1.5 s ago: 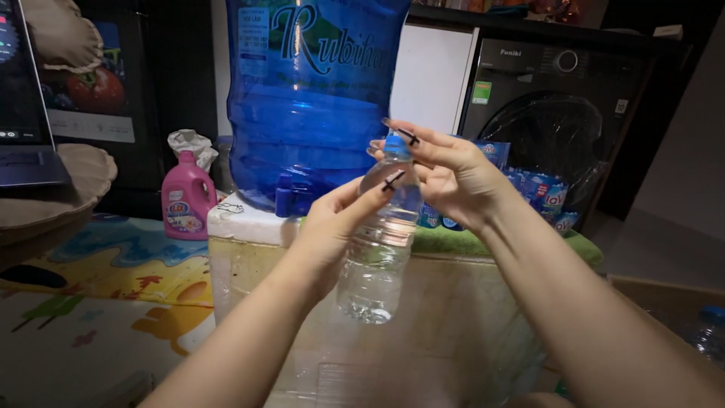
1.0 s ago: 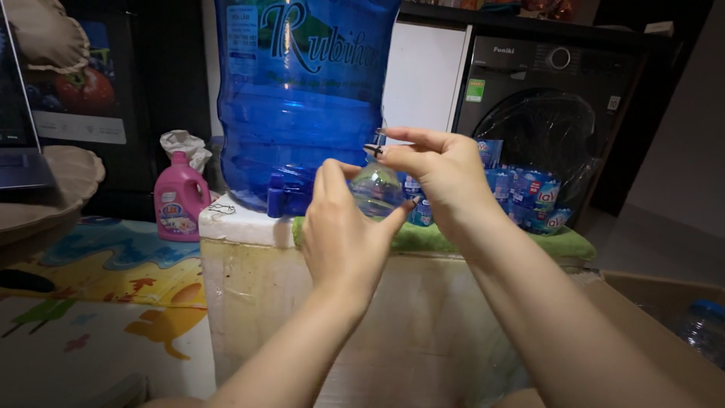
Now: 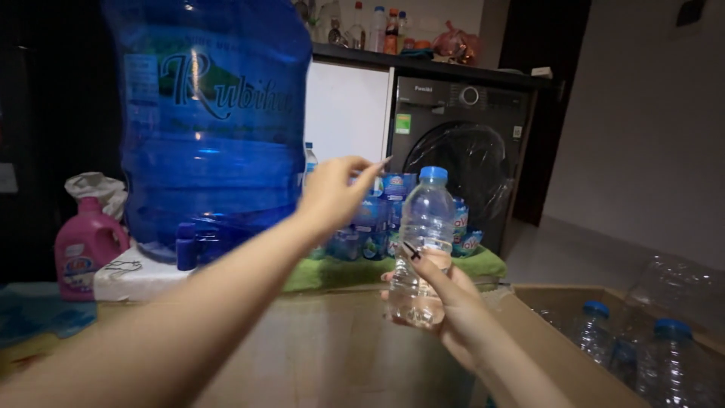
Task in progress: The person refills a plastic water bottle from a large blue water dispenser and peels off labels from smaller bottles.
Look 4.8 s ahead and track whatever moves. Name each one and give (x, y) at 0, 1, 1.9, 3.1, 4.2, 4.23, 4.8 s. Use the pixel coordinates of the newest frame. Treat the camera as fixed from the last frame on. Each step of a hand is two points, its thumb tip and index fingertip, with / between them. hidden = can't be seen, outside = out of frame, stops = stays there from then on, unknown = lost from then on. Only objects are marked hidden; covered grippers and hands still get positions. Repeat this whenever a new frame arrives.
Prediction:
clear water bottle with blue cap: (424, 249) (452, 265) (309, 267) (343, 250) (337, 235) (335, 234) (294, 238)
blue LaVie plastic label: (373, 185) (365, 142) (207, 263) (240, 283) (187, 283) (185, 282) (130, 279)
left hand: (387, 164)/(382, 174) (353, 143)/(354, 143) (230, 247)/(278, 242) (215, 241)/(272, 242) (241, 244)/(243, 241) (238, 243)/(240, 240) (190, 234)/(190, 231)
right hand: (414, 260)/(403, 255) (438, 276)/(429, 259) (313, 291)/(260, 253) (345, 280)/(309, 237) (338, 227)/(294, 232) (336, 225)/(291, 232) (294, 213)/(251, 230)

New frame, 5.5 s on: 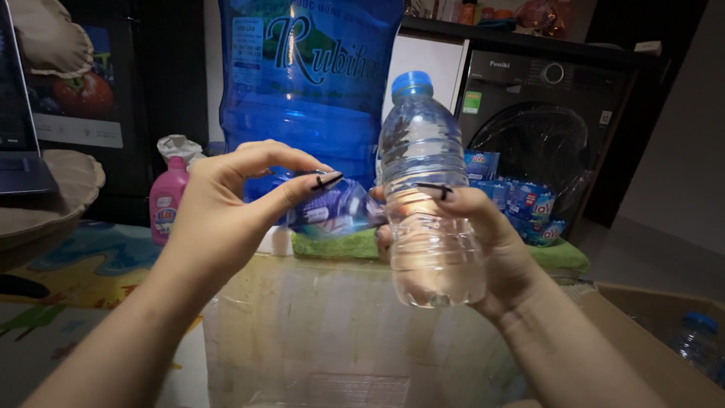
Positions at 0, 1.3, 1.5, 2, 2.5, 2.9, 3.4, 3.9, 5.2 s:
clear water bottle with blue cap: (428, 193) (441, 197) (444, 198) (449, 199) (451, 199) (471, 185) (413, 188) (383, 205) (383, 208)
blue LaVie plastic label: (334, 210) (357, 209) (359, 196) (348, 202) (313, 174) (391, 230) (368, 280) (405, 272) (435, 233)
left hand: (322, 178)/(329, 179) (343, 176)/(339, 184) (338, 158)/(338, 166) (320, 157)/(325, 155) (289, 149)/(300, 145) (263, 166)/(299, 189) (420, 215)/(382, 195) (383, 208)/(396, 203) (349, 182)/(368, 188)
right hand: (442, 198)/(375, 192) (448, 185)/(393, 186) (449, 183)/(404, 183) (451, 191)/(406, 185) (445, 188)/(421, 185) (459, 176)/(444, 169) (388, 171)/(383, 194) (429, 213)/(418, 203) (401, 171)/(419, 158)

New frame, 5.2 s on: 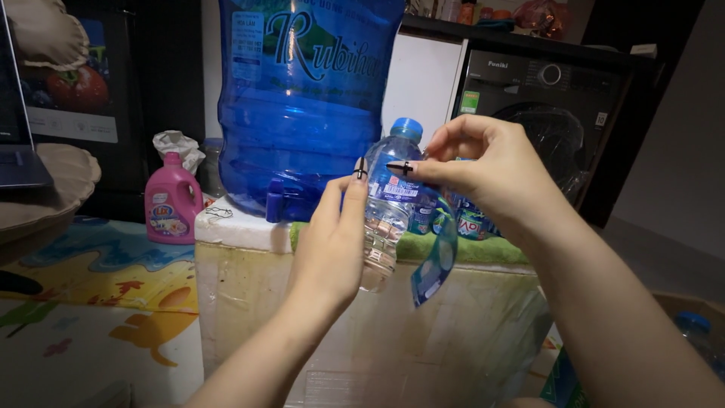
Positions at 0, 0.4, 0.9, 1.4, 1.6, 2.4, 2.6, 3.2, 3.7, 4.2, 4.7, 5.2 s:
clear water bottle with blue cap: (387, 206) (387, 205) (376, 203) (357, 190) (358, 194) (384, 200) (385, 201) (386, 213) (379, 206) (380, 206) (379, 201) (362, 195)
blue LaVie plastic label: (439, 232) (443, 236) (428, 220) (410, 181) (409, 180) (397, 163) (396, 166) (400, 179) (389, 182) (383, 194) (383, 190) (372, 180)
left hand: (355, 179)/(372, 187) (354, 184)/(370, 186) (343, 179)/(364, 184) (319, 163)/(354, 177) (324, 167)/(374, 191) (370, 185)/(421, 202) (374, 192)/(420, 204) (383, 210)/(418, 222) (333, 204)/(402, 229) (394, 238)/(382, 208) (405, 238)/(386, 218) (363, 209)/(368, 211)
right hand: (406, 170)/(424, 156) (408, 172)/(426, 163) (418, 180)/(437, 155) (441, 195)/(438, 175) (440, 191)/(440, 175) (425, 181)/(404, 187) (424, 184)/(393, 183) (426, 193)/(392, 183) (412, 190)/(391, 184) (397, 194)/(390, 184) (395, 182)/(406, 171) (421, 184)/(427, 183)

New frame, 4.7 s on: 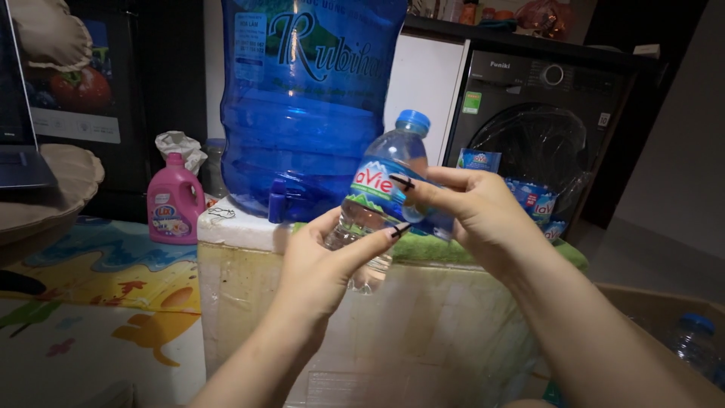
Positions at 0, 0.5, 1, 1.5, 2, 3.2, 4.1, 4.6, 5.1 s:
clear water bottle with blue cap: (381, 201) (363, 194) (346, 197) (337, 189) (339, 187) (360, 199) (369, 200) (375, 211) (365, 216)
blue LaVie plastic label: (384, 189) (373, 179) (351, 172) (341, 165) (343, 163) (364, 171) (372, 179) (374, 190) (367, 193)
left hand: (407, 237)/(387, 218) (364, 209)/(370, 210) (317, 214)/(375, 200) (297, 212)/(370, 197) (300, 211)/(368, 201) (314, 215)/(403, 197) (311, 188)/(381, 212) (396, 194)/(401, 184) (416, 200)/(390, 203)
right hand: (396, 181)/(407, 171) (422, 183)/(428, 182) (391, 174)/(396, 171) (373, 162)/(377, 172) (378, 162)/(380, 168) (392, 169)/(352, 159) (390, 174)/(372, 146) (390, 174)/(375, 170) (400, 139)/(374, 172)

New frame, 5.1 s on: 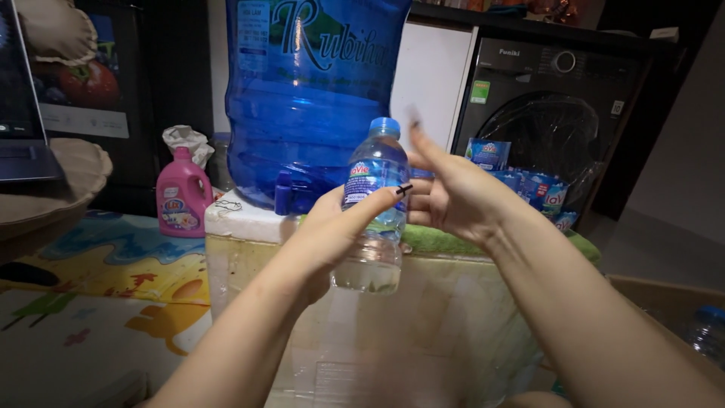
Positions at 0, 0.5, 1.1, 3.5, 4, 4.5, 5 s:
clear water bottle with blue cap: (374, 207) (366, 209) (368, 216) (419, 213) (521, 67) outside (504, 49)
blue LaVie plastic label: (375, 184) (371, 185) (373, 188) (391, 183) (411, 136) (459, 47) (454, 85)
left hand: (426, 189)/(399, 194) (414, 193)/(396, 199) (415, 195)/(396, 205) (439, 194)/(401, 181) (467, 181)/(423, 89) (573, 34)/outside (492, 90)/(464, 58)
right hand: (409, 128)/(382, 162) (371, 164)/(375, 160) (392, 147)/(382, 164) outside (478, 29)/(494, 81) outside (486, 21)/(497, 32)

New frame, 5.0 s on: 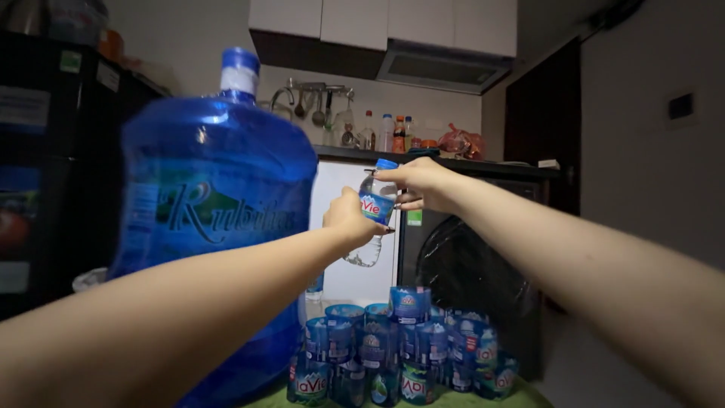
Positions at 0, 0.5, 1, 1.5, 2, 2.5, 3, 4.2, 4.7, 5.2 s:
clear water bottle with blue cap: (373, 214) (319, 243) (317, 266) (309, 284) (346, 313) stops
blue LaVie plastic label: (376, 207) hidden hidden hidden (346, 320) stops
left hand: (388, 235)/(357, 206) (340, 238)/(313, 215) (339, 265)/(320, 241) (332, 268)/(324, 249) (350, 257)/(347, 250) (440, 274)/(440, 259) outside (621, 407)/(555, 350) outside outside
right hand: (367, 176)/(384, 180) (332, 204)/(339, 200) (333, 236)/(333, 233) (322, 262)/(324, 249) (340, 245)/(338, 238) (444, 260)/(433, 256) outside outside outside outside

